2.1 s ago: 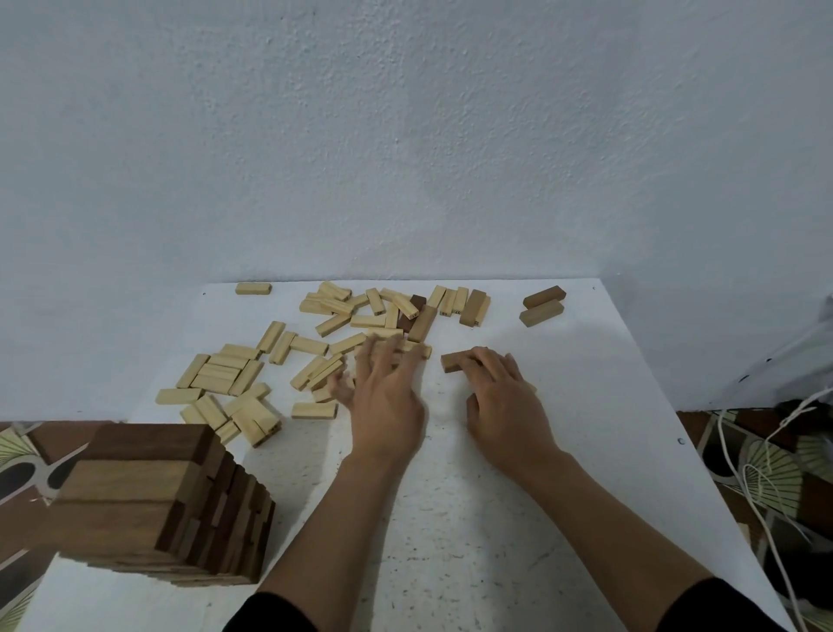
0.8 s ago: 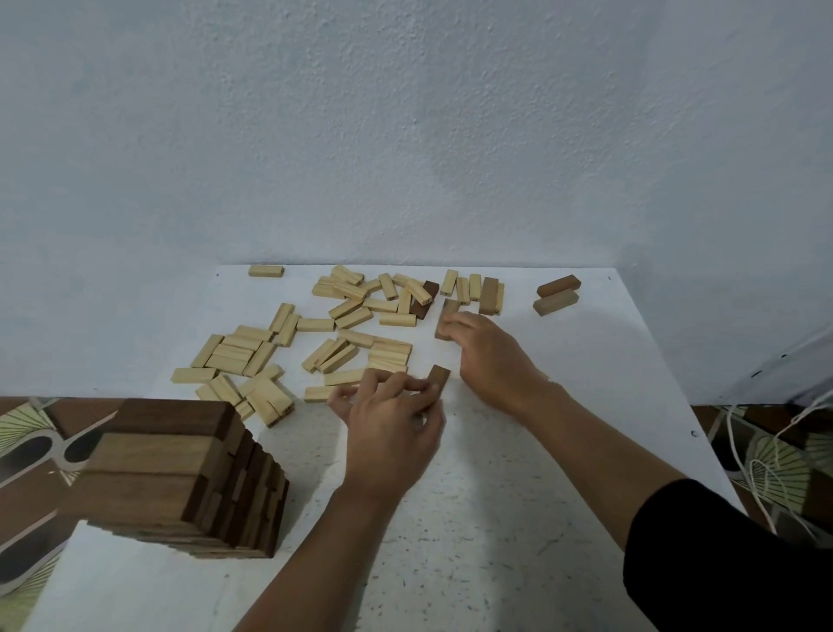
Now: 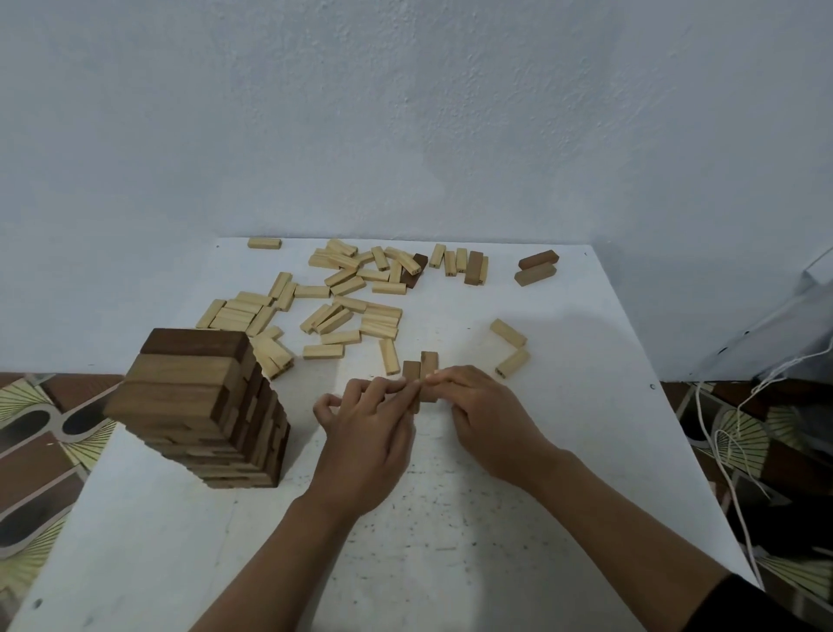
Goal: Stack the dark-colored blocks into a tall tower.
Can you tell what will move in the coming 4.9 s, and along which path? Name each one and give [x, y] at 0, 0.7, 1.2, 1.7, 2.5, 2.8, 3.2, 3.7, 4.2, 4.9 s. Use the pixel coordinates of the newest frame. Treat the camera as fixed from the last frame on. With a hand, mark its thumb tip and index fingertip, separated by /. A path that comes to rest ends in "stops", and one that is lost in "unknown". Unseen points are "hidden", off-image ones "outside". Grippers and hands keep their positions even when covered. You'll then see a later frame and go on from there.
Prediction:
brown wooden block: [411, 382] [409, 381] [409, 383] [407, 399] [387, 487] [386, 492] [389, 484] [389, 484] [395, 496] [212, 415]
tan-brown wooden block: [429, 375] [427, 383] [427, 383] [424, 399] [407, 485] [409, 485] [409, 482] [410, 486] [420, 498] [253, 420]
brown wooden block: [474, 267] [474, 263] [460, 323] [443, 399] [429, 486] [430, 482] [431, 481] [432, 487] [444, 497] [305, 416]
left hand: [404, 407]/[419, 379] [408, 409]/[422, 386] [409, 411]/[421, 389] [406, 431]/[420, 406] [380, 542]/[400, 486] [402, 532]/[396, 438] [406, 525]/[407, 453] [407, 527]/[404, 456] [421, 543]/[416, 463] [249, 529]/[270, 361]
right hand: [457, 395]/[423, 385] [472, 294]/[472, 285] [466, 346]/[456, 339] [452, 431]/[435, 409] [438, 518]/[436, 486] [427, 513]/[442, 422] [416, 521]/[416, 449] [413, 529]/[415, 477] [424, 546]/[425, 479] [260, 495]/[277, 379]

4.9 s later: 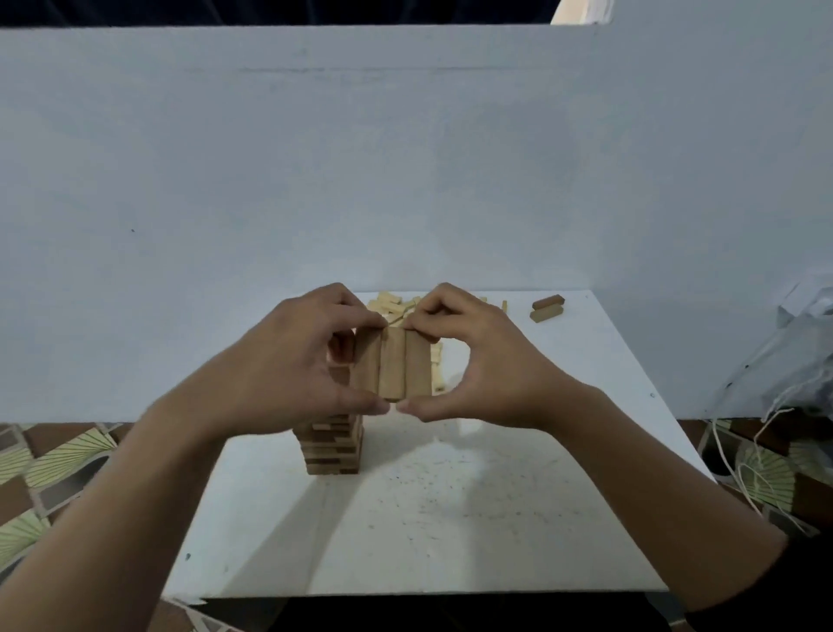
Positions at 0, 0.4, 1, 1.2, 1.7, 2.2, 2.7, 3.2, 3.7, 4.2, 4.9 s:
brown wooden block: [367, 362] [298, 336] [299, 352] [300, 353] [299, 353] [286, 353] stops
tan-brown wooden block: [392, 362] [316, 334] [315, 350] [317, 352] [316, 352] stops
brown wooden block: [418, 362] [338, 335] [336, 348] stops
very dark brown wooden block: [447, 310] [447, 310] [447, 310] [447, 310] [447, 310] [447, 310] [447, 310] [447, 310] [447, 310] [449, 308] [471, 342]
reddish-brown wooden block: [548, 301] [548, 301] [548, 301] [548, 301] [548, 301] [548, 301] [548, 301] [548, 301] [548, 301] [548, 301] [523, 318]
grey-brown wooden block: [547, 313] [547, 313] [547, 313] [547, 313] [547, 313] [547, 313] [547, 313] [547, 313] [547, 313] [545, 311] [520, 360]
left hand: [398, 415]/[396, 334] [306, 368]/[322, 308] [300, 381]/[316, 324] [304, 381]/[317, 325] [302, 384]/[319, 322] [310, 335]/[322, 296] [404, 325]/[401, 330] [487, 387]/[491, 387] [461, 377]/[462, 353] [470, 334]/[458, 316] [473, 359]/[470, 359]
right hand: [395, 406]/[398, 346] [306, 370]/[319, 319] [305, 381]/[318, 330] [306, 381]/[319, 332] [305, 386]/[321, 319] [319, 336]/[333, 306] [453, 348]/[451, 351] [549, 378]/[548, 382] [515, 373]/[512, 359] [536, 336]/[533, 325] [521, 336]/[513, 323]

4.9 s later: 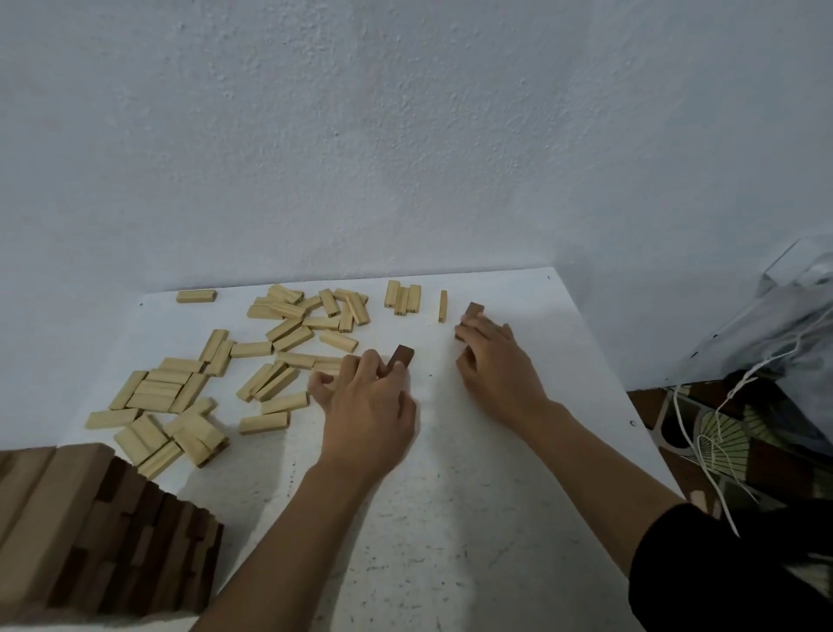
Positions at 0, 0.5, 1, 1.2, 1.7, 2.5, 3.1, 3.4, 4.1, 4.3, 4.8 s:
very dark brown wooden block: [398, 361] [394, 430] [363, 527] [354, 548] [353, 548] [350, 561] [349, 576] [349, 583] [349, 576] [348, 604] [364, 627]
reddish-brown wooden block: [470, 318] [429, 410] [387, 533] [376, 554] [378, 544] [374, 560] [374, 571] [376, 577] [373, 565] [367, 580] [366, 596]
grey-brown wooden block: [466, 382] [438, 449] [415, 578] [412, 591] [412, 555] [402, 557] [400, 562] [401, 567] [392, 542] [380, 555] [375, 565]
left hand: [397, 393]/[396, 388] [375, 463]/[392, 438] [361, 582]/[390, 541] [351, 572]/[364, 521] [377, 587]/[364, 480] [381, 607]/[373, 494] [385, 619]/[381, 516] outside/[372, 494] [282, 572]/[299, 512] [276, 572]/[296, 521] outside/[307, 538]
right hand: [466, 348]/[458, 327] [445, 444]/[423, 420] [419, 572]/[382, 542] [419, 574]/[391, 532] [401, 605]/[397, 499] [377, 618]/[364, 521] [376, 617]/[359, 516] [377, 630]/[374, 498] [333, 591]/[387, 497] [346, 624]/[367, 515] [402, 617]/[425, 508]

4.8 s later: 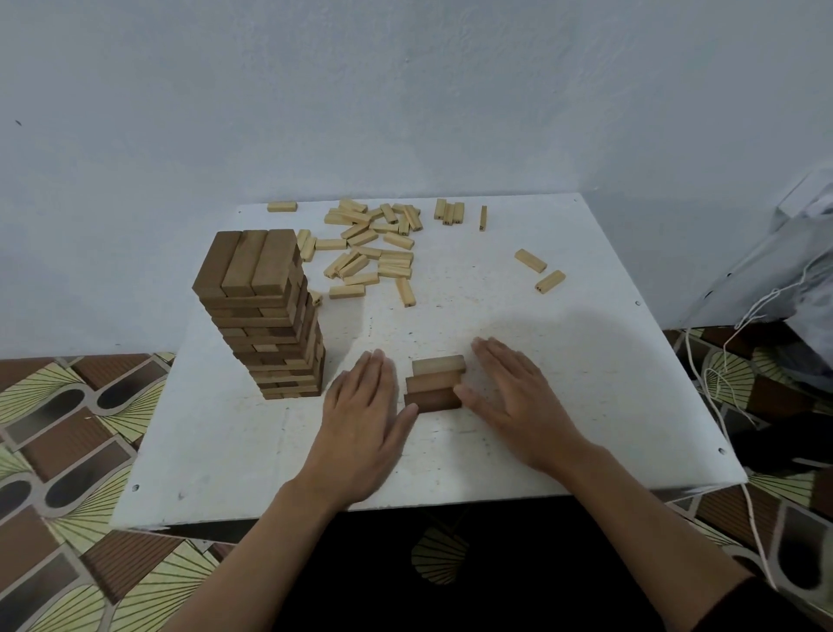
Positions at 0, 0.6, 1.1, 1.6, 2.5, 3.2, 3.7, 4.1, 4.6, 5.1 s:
very dark brown wooden block: [432, 400] [436, 399] [437, 399] [436, 399] [437, 397] [442, 402] [441, 382] [290, 298] [225, 246] [240, 264]
reddish-brown wooden block: [433, 382] [436, 382] [435, 382] [435, 381] [434, 380] [441, 385] [438, 355] [294, 263] [231, 223] [245, 245]
grey-brown wooden block: [439, 365] [434, 366] [433, 366] [433, 366] [433, 364] [441, 368] [435, 332] [285, 231] [223, 202] [237, 224]
left hand: [410, 403]/[389, 352] [423, 405]/[400, 352] [425, 405]/[396, 356] [431, 409]/[396, 351] [433, 405]/[420, 353] [440, 414]/[433, 363] [441, 395]/[427, 322] [264, 330]/[275, 222] [185, 262]/[221, 202] [203, 280]/[234, 223]
right hand: [461, 385]/[473, 338] [459, 403]/[459, 353] [460, 402]/[459, 355] [463, 391]/[476, 342] [445, 406]/[442, 359] [451, 416]/[448, 371] [452, 399]/[445, 328] [318, 325]/[312, 235] [230, 261]/[252, 204] [239, 276]/[266, 226]

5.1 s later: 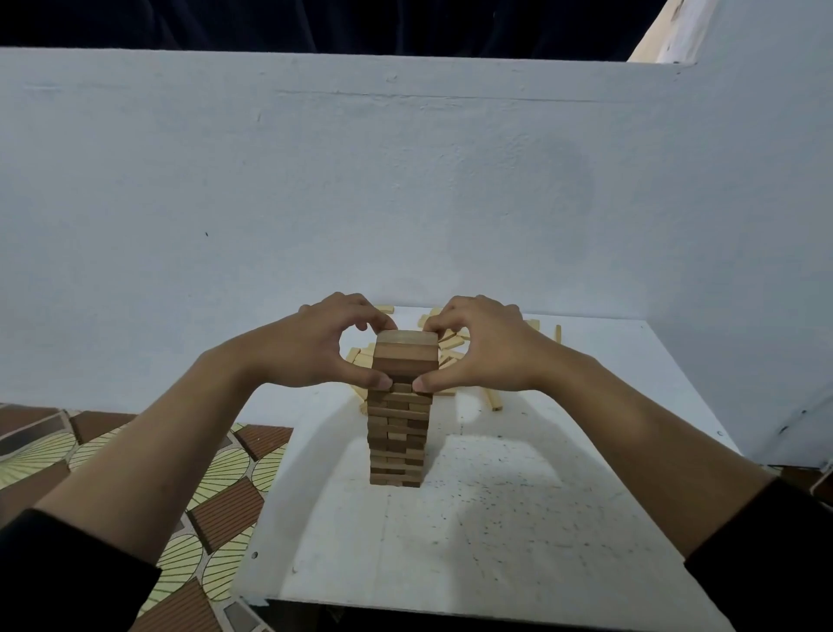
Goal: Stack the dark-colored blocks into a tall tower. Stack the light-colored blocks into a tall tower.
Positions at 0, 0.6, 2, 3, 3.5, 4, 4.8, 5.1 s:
pile of light wooden blocks: [449, 349] [449, 349] [423, 343] [442, 348] [441, 358] [448, 370] [478, 350] [478, 354]
left hand: [390, 380]/[397, 334] [389, 383]/[398, 329] [371, 415]/[370, 344] [415, 344]/[410, 337] [398, 319]/[393, 306] [418, 332]/[412, 325] [381, 340]/[389, 335] [379, 349]/[385, 345]
right hand: [408, 378]/[420, 338] [408, 383]/[417, 326] [434, 367]/[441, 341] [426, 367]/[428, 342] [437, 333]/[441, 321] [424, 336]/[423, 318] [393, 379]/[386, 357] [398, 396]/[381, 373]

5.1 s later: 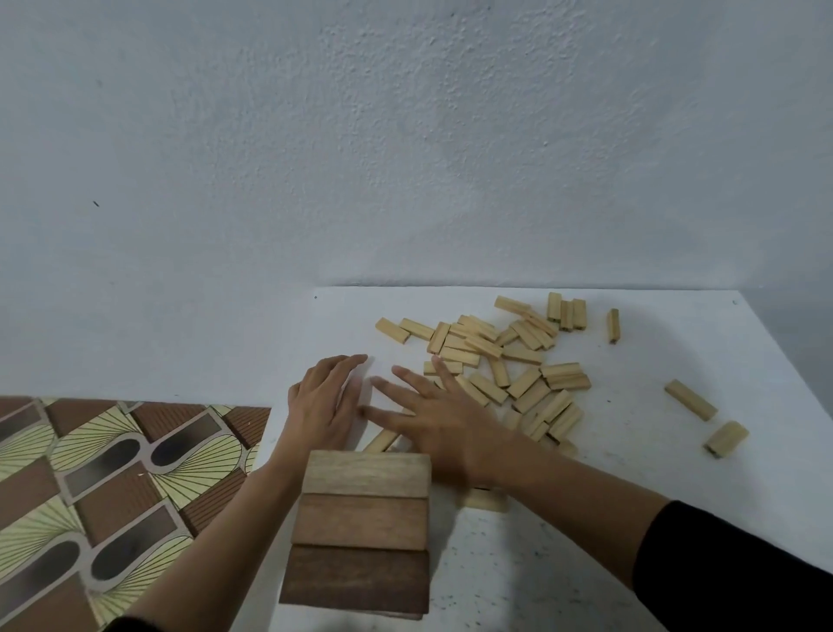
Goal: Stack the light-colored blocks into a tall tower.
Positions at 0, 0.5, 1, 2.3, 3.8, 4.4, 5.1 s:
pile of light wooden blocks: [501, 378] [522, 386] [520, 395] [540, 388] stops
light wooden block: hidden hidden hidden hidden [562, 466] [560, 466] [572, 586]
light wooden block: hidden hidden hidden hidden [600, 465] [602, 494] [596, 585]
left hand: [353, 376]/[365, 357] [383, 398]/[391, 383] [388, 353]/[384, 318] [293, 498]/[311, 500] [558, 534]/[531, 468] [560, 539]/[532, 465] outside/[585, 580]
right hand: [383, 457]/[362, 403] [444, 432]/[427, 394] [474, 362]/[471, 331] [557, 503]/[543, 499] [613, 527]/[586, 467] [607, 546]/[584, 509] [610, 617]/[596, 593]

